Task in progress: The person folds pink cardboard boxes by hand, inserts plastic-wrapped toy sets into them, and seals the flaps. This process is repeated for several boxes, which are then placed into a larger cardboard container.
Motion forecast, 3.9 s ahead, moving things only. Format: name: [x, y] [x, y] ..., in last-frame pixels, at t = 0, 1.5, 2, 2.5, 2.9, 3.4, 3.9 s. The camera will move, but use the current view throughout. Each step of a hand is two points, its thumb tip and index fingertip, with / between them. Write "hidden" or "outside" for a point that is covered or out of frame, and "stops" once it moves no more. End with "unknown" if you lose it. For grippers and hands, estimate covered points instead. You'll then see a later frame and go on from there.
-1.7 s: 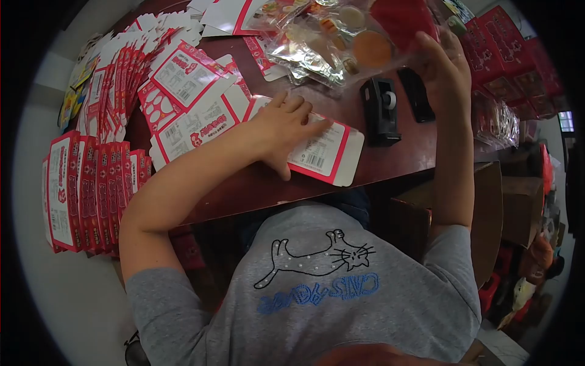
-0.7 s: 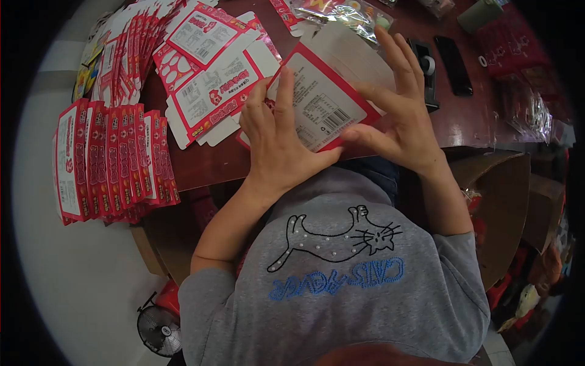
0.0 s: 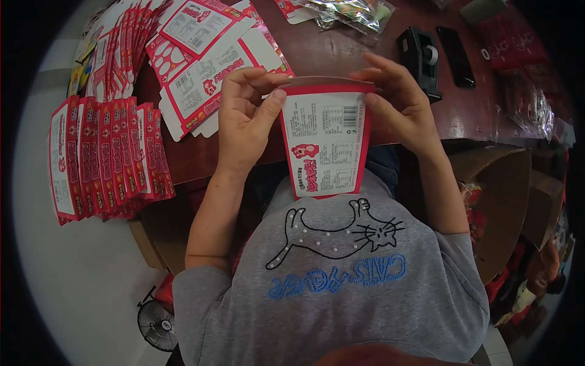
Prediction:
pink cardboard box: [325, 139] [304, 106] [302, 115] [301, 113] [299, 112] [294, 80] [316, 49]
left hand: [280, 92]/[276, 77] [342, 108]/[345, 56] [322, 154]/[361, 107] [324, 152]/[356, 112] [320, 150]/[352, 114] [327, 59]/[277, 28] [318, 77]/[373, 55]
right hand: [369, 98]/[361, 74] [434, 109]/[435, 109] [379, 112]/[372, 83] [361, 107]/[358, 93] [358, 110]/[357, 96] [421, 97]/[448, 90] [450, 79]/[444, 78]

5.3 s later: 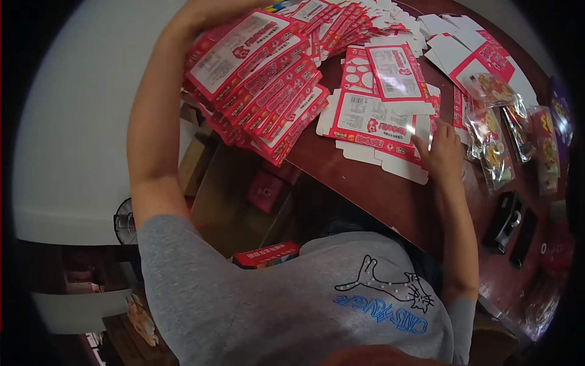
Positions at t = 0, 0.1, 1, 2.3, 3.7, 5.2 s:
pink cardboard box: [377, 121] [377, 121] [424, 137] [386, 195] [358, 159] [378, 149]
plastic-wrapped toy food set: [491, 146] [491, 146] [491, 146] [491, 146] [461, 123] [466, 154]
left hand: [271, 27]/outside [225, 25]/[219, 4] [386, 135]/[397, 98] [364, 169]/[368, 140] [345, 125]/[346, 101] [370, 180]/[373, 117]
right hand: [416, 139]/[435, 122] [411, 123]/[437, 110] [456, 114]/[461, 111] [418, 174]/[438, 157] [459, 149]/[472, 120] [449, 160]/[469, 154]

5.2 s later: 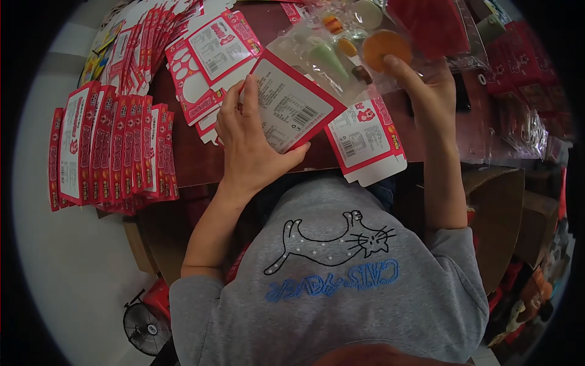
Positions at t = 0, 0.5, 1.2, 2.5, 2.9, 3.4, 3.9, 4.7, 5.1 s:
pink cardboard box: [285, 105] [293, 109] [325, 155] [308, 121] [322, 124] [337, 123] [333, 122] [346, 116] [349, 117]
plastic-wrapped toy food set: [379, 46] [362, 47] hidden hidden hidden hidden hidden hidden hidden
left hand: [302, 143]/[255, 75] [311, 144]/[261, 77] [307, 139]/[287, 96] [305, 60]/[302, 33] [345, 121]/[342, 73] [339, 158]/[377, 126] [337, 159]/[368, 130] [334, 149]/[380, 140] [350, 162]/[387, 129]
right hand: [379, 59]/[393, 40] [373, 72]/[409, 24] [365, 122]/[359, 97] [418, 110]/[443, 100] [434, 91]/[431, 92] [409, 124]/[407, 107] [387, 125]/[394, 114] [427, 108]/[428, 109] [394, 141]/[392, 118]

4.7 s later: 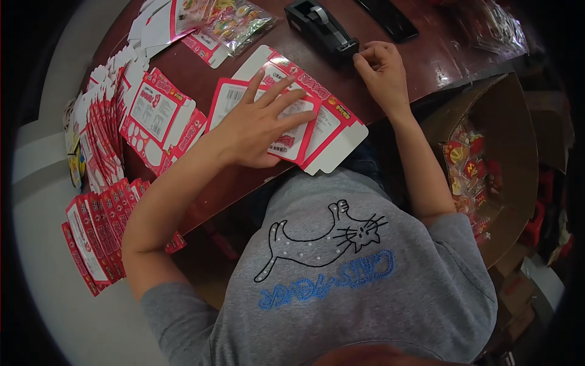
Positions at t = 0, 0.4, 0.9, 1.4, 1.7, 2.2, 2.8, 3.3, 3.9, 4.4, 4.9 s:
pink cardboard box: [263, 119] [265, 119] [264, 121] [248, 135] [216, 167] [83, 242] [80, 250] stops
pink cardboard box: [315, 114] [315, 114] [315, 114] [315, 114] [315, 114] [279, 111] [250, 119] [260, 123] [263, 158] [266, 162] [216, 155]
left hand: [274, 153]/[313, 120] [295, 157]/[310, 108] [294, 151]/[305, 108] [296, 160]/[302, 116] [274, 155]/[244, 112] [80, 226]/[61, 215] [202, 130]/[234, 93] [252, 152]/[254, 139] [204, 144]/[199, 129] [206, 141]/[206, 137] [187, 178]/[161, 160]
right hand: [354, 58]/[357, 56] [328, 114]/[316, 91] [319, 115]/[322, 95] [316, 89]/[309, 98] [266, 112]/[255, 85] [288, 106]/[295, 59] [276, 80]/[278, 78] [262, 96]/[264, 64] [254, 108]/[241, 98] [240, 107]/[250, 108] [200, 29]/[175, 29]

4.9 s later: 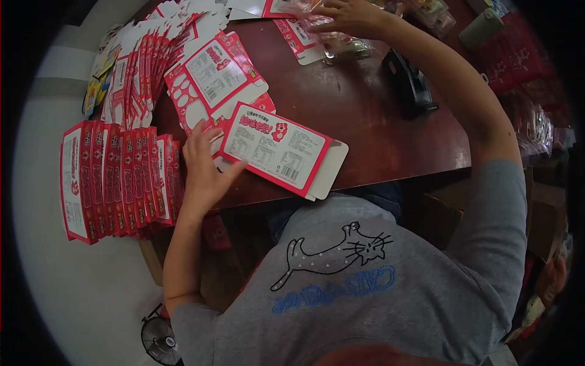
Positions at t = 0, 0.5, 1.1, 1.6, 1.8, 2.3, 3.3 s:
pink cardboard box: [277, 149] [275, 151] [262, 185] [283, 173] [291, 156] [321, 182] [328, 182]
plastic-wrapped toy food set: [343, 38] [319, 59] [326, 133] [328, 124] hidden hidden hidden
left hand: [236, 158]/[218, 129] [285, 187]/[286, 125] [278, 211]/[256, 156] [302, 196]/[271, 142] [314, 188]/[274, 131] [295, 162]/[280, 138] [309, 163]/[303, 147]
right hand: [319, 26]/[296, 11] [343, 61]/[310, 51] [336, 167]/[311, 158] [343, 119]/[351, 87] [328, 142]/[330, 99] [355, 148]/[343, 125] [359, 157]/[349, 145]

